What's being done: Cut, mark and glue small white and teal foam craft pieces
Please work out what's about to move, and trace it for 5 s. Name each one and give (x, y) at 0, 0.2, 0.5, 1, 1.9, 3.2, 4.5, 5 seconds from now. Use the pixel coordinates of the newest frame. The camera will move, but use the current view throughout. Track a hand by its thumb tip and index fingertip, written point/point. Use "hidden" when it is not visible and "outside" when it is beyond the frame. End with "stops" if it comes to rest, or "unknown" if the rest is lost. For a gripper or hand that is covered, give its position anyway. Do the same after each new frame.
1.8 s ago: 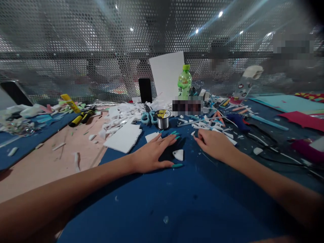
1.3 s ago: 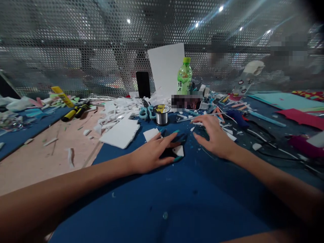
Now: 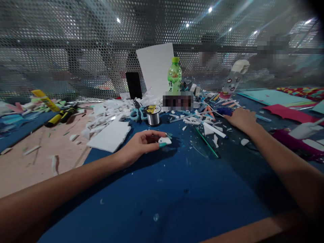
small white triangular foam piece: (165, 141) (160, 136) (158, 139) (160, 141) (159, 142) (166, 146) (173, 172) (160, 140)
dark blue hot glue gun: (226, 111) (226, 111) (228, 106) (241, 83) (199, 127) (228, 111) (223, 113) (200, 128)
left hand: (163, 145)/(165, 136) (161, 141)/(160, 133) (162, 145)/(157, 136) (162, 148)/(157, 137) (161, 148)/(161, 137) (163, 150)/(169, 140) (168, 177)/(181, 164) (160, 144)/(161, 136)

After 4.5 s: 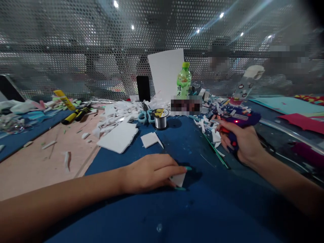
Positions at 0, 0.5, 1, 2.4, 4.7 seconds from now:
small white triangular foam piece: (179, 179) (165, 144) stops
dark blue hot glue gun: (238, 122) (214, 137) (216, 138) (208, 154) (211, 150)
left hand: (174, 185)/(189, 173) (167, 149)/(168, 140) (167, 151)/(169, 140) (166, 152)/(170, 140) (166, 150)/(169, 138)
right hand: (220, 121)/(219, 131) (202, 143)/(202, 159) (201, 147)/(216, 167) (198, 161)/(197, 155) (208, 161)/(204, 170)

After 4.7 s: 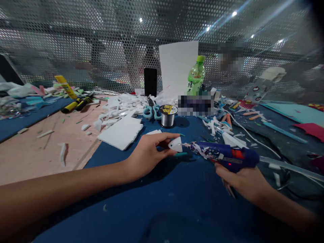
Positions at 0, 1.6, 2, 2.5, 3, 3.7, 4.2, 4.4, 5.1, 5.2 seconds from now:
small white triangular foam piece: (176, 144) (176, 145) (176, 145) (175, 141) (179, 154) (177, 155) (177, 157) (177, 155) (179, 153) (179, 153)
dark blue hot glue gun: (227, 155) hidden (226, 156) (242, 139) (254, 126) (257, 135) stops
left hand: (175, 152)/(179, 137) (175, 153)/(179, 137) (175, 152)/(180, 138) (173, 147)/(178, 132) (175, 159)/(183, 147) (175, 159)/(179, 141) (175, 162)/(178, 139) (175, 160)/(178, 139) (180, 152)/(180, 130) (181, 146)/(181, 129)

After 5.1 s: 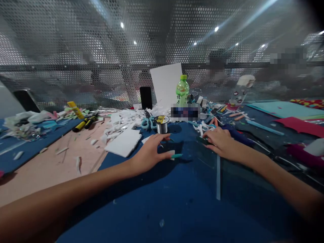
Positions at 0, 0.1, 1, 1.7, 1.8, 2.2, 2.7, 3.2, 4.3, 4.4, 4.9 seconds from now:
left hand: (171, 153)/(171, 136) (171, 148)/(171, 135) (191, 126)/(190, 120) (188, 125)/(187, 119) (190, 125)/(189, 120) (187, 127)/(186, 122) (174, 134)/(180, 128) (173, 136)/(177, 130) (185, 136)/(182, 141) (184, 134)/(181, 139) (193, 137)/(185, 141)
right hand: (208, 145)/(205, 142) (209, 145)/(205, 143) (217, 131)/(213, 134) (213, 137)/(215, 141) (211, 136)/(212, 141) (210, 146)/(213, 152) (208, 147)/(208, 147) (201, 146)/(198, 145) (198, 140)/(196, 137) (200, 138)/(200, 136) (201, 134)/(198, 127)

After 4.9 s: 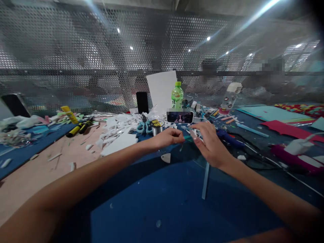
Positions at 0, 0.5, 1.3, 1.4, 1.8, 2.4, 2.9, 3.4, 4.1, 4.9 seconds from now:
left hand: (187, 141)/(180, 144) (174, 144)/(170, 150) (173, 162)/(173, 162) (171, 162)/(173, 162) (170, 161)/(167, 162) (170, 158)/(164, 159) (155, 158)/(155, 162) (167, 182)/(159, 172) (167, 185)/(160, 175) (169, 188)/(163, 172)
right hand: (194, 137)/(192, 131) (184, 136)/(190, 148) (172, 157)/(179, 165) (173, 159)/(180, 166) (172, 155)/(176, 164) (169, 155)/(176, 162) (173, 152)/(176, 159) (170, 154)/(174, 161) stops

